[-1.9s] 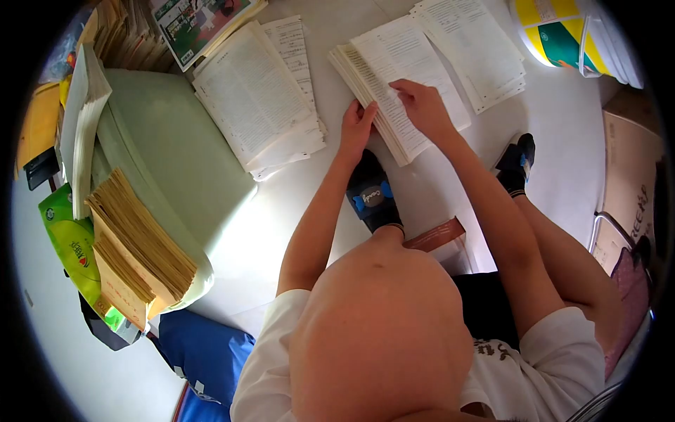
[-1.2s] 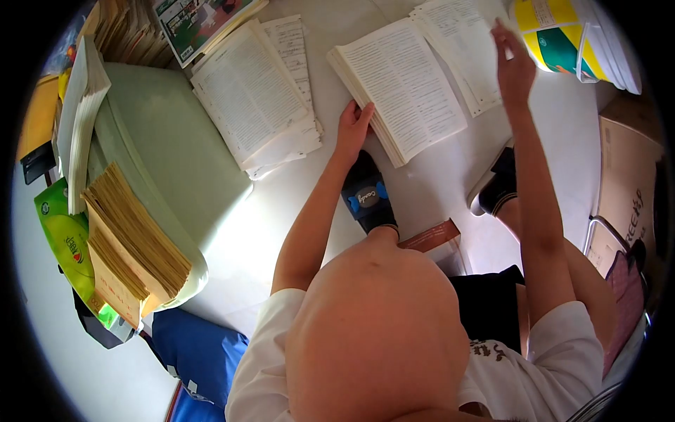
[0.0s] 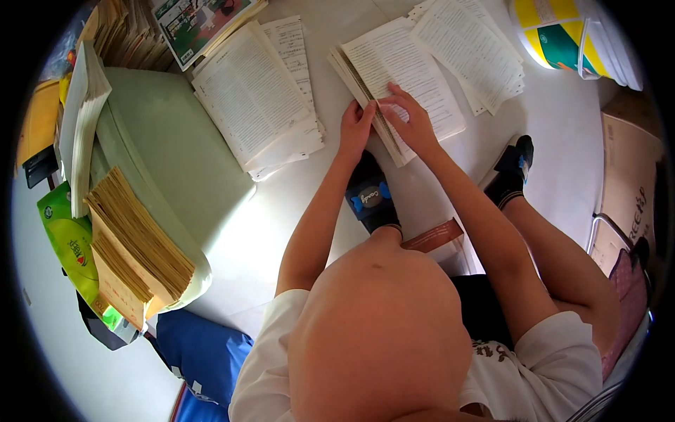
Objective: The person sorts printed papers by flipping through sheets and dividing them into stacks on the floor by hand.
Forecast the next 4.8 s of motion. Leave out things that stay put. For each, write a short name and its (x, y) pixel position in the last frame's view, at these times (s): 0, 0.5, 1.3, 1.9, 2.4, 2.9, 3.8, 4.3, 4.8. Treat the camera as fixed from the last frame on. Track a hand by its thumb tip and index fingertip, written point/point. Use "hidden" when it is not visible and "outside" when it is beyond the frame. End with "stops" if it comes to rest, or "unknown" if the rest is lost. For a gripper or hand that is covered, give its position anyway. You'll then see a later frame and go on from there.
printed paper sheet: (404, 85) (403, 85) (408, 82) (527, 18) (466, 52) (466, 50) (466, 50) hidden hidden
printed paper sheet: hidden hidden hidden (401, 86) (401, 86) (404, 84) (496, 14) (467, 50) (469, 52)
right hand: (384, 110)/(383, 99) (387, 111)/(386, 105) (394, 101)/(389, 85) (503, 21)/(500, 8) (447, 75)/(454, 57) (380, 106)/(385, 87) (496, 37)/(497, 27) (454, 86)/(462, 67) (377, 113)/(387, 89)

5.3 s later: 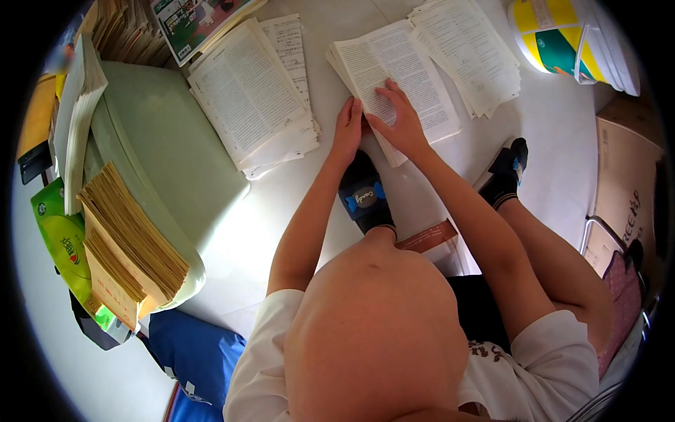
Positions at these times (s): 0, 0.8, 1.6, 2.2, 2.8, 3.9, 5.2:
printed paper sheet: (397, 90) (396, 89) (397, 90) (398, 88) (403, 85) (465, 51) (465, 54)
left hand: (356, 100)/(368, 99) (356, 101)/(368, 99) (361, 102)/(369, 101) (361, 102)/(369, 102) (373, 99)/(366, 99) (372, 99)/(368, 102) (355, 99)/(367, 101)
right hand: (370, 117)/(380, 91) (371, 119)/(381, 91) (371, 113)/(381, 89) (376, 112)/(379, 96) (386, 107)/(387, 95) (450, 81)/(453, 62) (372, 119)/(376, 91)

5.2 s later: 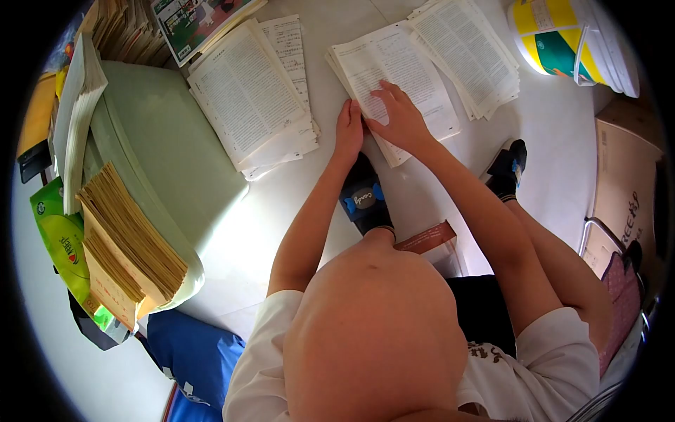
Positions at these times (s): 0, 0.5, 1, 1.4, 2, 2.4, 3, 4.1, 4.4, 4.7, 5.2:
thick stack of printed pages: (392, 93) (392, 93) (392, 93) (392, 94) (392, 94) (392, 94) (391, 94) (391, 94) (389, 96) (378, 94) (378, 94)
printed paper sheet: (395, 91) (395, 91) (396, 91) (395, 92) (400, 89) (399, 89) (399, 89) (402, 86) (404, 73) (552, 29) (466, 51)
left hand: (354, 100)/(366, 103) (355, 103)/(366, 105) (364, 103)/(369, 104) (361, 101)/(369, 104) (365, 103)/(371, 107) (368, 103)/(370, 106) (365, 104)/(371, 107) (363, 103)/(372, 106) (370, 108)/(366, 102) (354, 111)/(350, 108) (354, 111)/(350, 108)
right hand: (371, 121)/(376, 93) (371, 116)/(379, 93) (374, 114)/(380, 91) (372, 116)/(379, 91) (373, 112)/(380, 91) (377, 111)/(381, 93) (378, 112)/(381, 93) (385, 108)/(385, 90) (412, 82)/(410, 69) (568, 46)/(572, 35) (444, 78)/(462, 50)

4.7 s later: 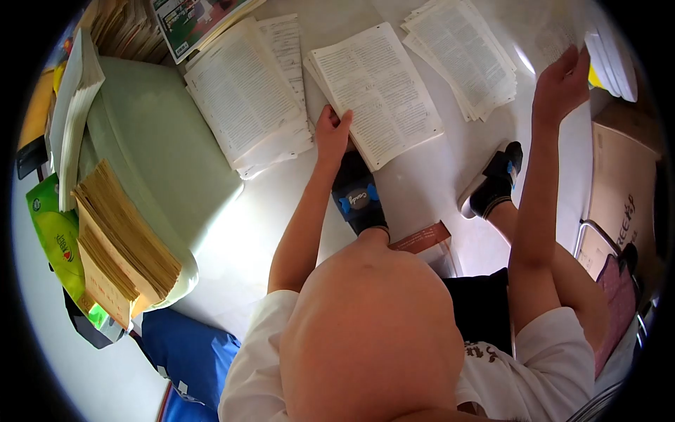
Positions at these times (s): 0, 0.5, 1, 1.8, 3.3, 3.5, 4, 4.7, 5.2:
thin stack of printed pages: (461, 58) (461, 58) (459, 55) (471, 49) (426, 78) (470, 45) (581, 108) (628, 114) (504, 63)
printed paper sheet: (551, 32) (463, 53) (462, 53) hidden hidden hidden hidden hidden hidden
left hand: (349, 111)/(346, 108) (350, 111)/(346, 108) (350, 112)/(345, 109) (348, 115)/(333, 107) (381, 98)/(372, 84) (386, 78)/(376, 67) (424, 80)/(385, 41) (400, 55)/(383, 42) (383, 73)/(361, 61)
right hand: (566, 49)/(571, 38) (441, 79)/(459, 51) (453, 86)/(450, 46) (469, 71)/(468, 60) (455, 83)/(455, 74) (455, 80)/(456, 66) (478, 87)/(482, 66) (509, 83)/(508, 64) (459, 80)/(459, 68)

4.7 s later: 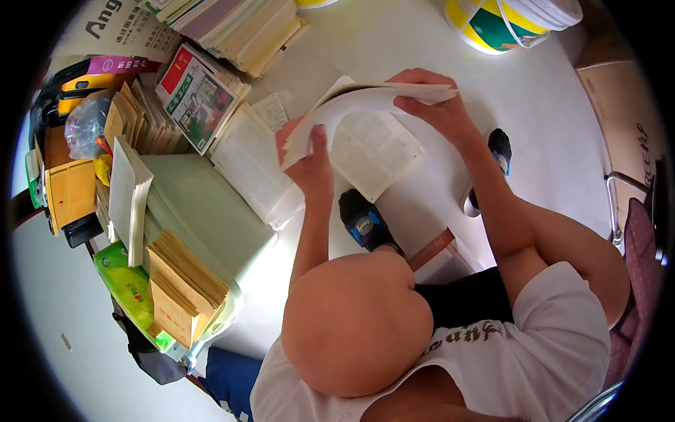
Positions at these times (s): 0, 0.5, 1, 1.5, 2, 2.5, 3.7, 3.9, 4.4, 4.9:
thin stack of printed pages: (364, 103) (358, 108) (362, 110) (350, 96) (362, 126) (356, 93) (363, 124) (362, 129) (361, 121) (366, 107)
left hand: (313, 127)/(301, 123) (333, 129)/(317, 126) (338, 121)/(321, 118) (329, 125)/(328, 119) (351, 141)/(345, 140) (342, 139)/(332, 130) (309, 138)/(315, 130) (299, 139)/(313, 133) (322, 143)/(306, 127) (347, 129)/(332, 128)
right hand: (396, 103)/(390, 88) (387, 110)/(386, 100) (383, 113)/(383, 102) (387, 92)/(387, 85) (395, 122)/(403, 128) (397, 122)/(401, 105) (390, 122)/(387, 105) (391, 120)/(388, 104) (393, 114)/(387, 104) (388, 114)/(387, 103)

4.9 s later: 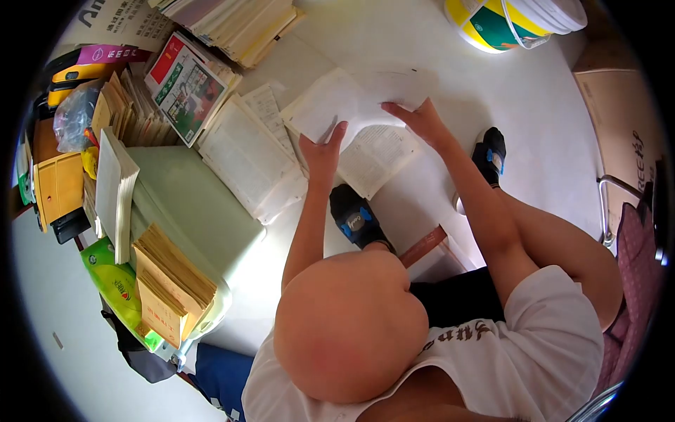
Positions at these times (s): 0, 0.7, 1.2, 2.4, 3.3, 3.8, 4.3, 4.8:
thick stack of printed pages: (353, 136) (353, 136) (353, 136) (319, 149) (318, 159) (316, 148) (315, 148) (321, 146)
thin stack of printed pages: (362, 100) (357, 101) (389, 83) (401, 69) stops
left hand: (342, 122)/(326, 120) (340, 122)/(333, 120) (380, 109)/(380, 105) (328, 148)/(298, 147) (320, 149)/(324, 145) (319, 151)/(326, 148) (326, 157)/(319, 148) (328, 154)/(321, 150)
right hand: (385, 108)/(384, 97) (382, 115)/(382, 103) (416, 56)/(424, 57) (341, 158)/(342, 132) (334, 165)/(334, 149) (335, 147)/(335, 139) (329, 147)/(333, 146) (329, 148)/(331, 147)

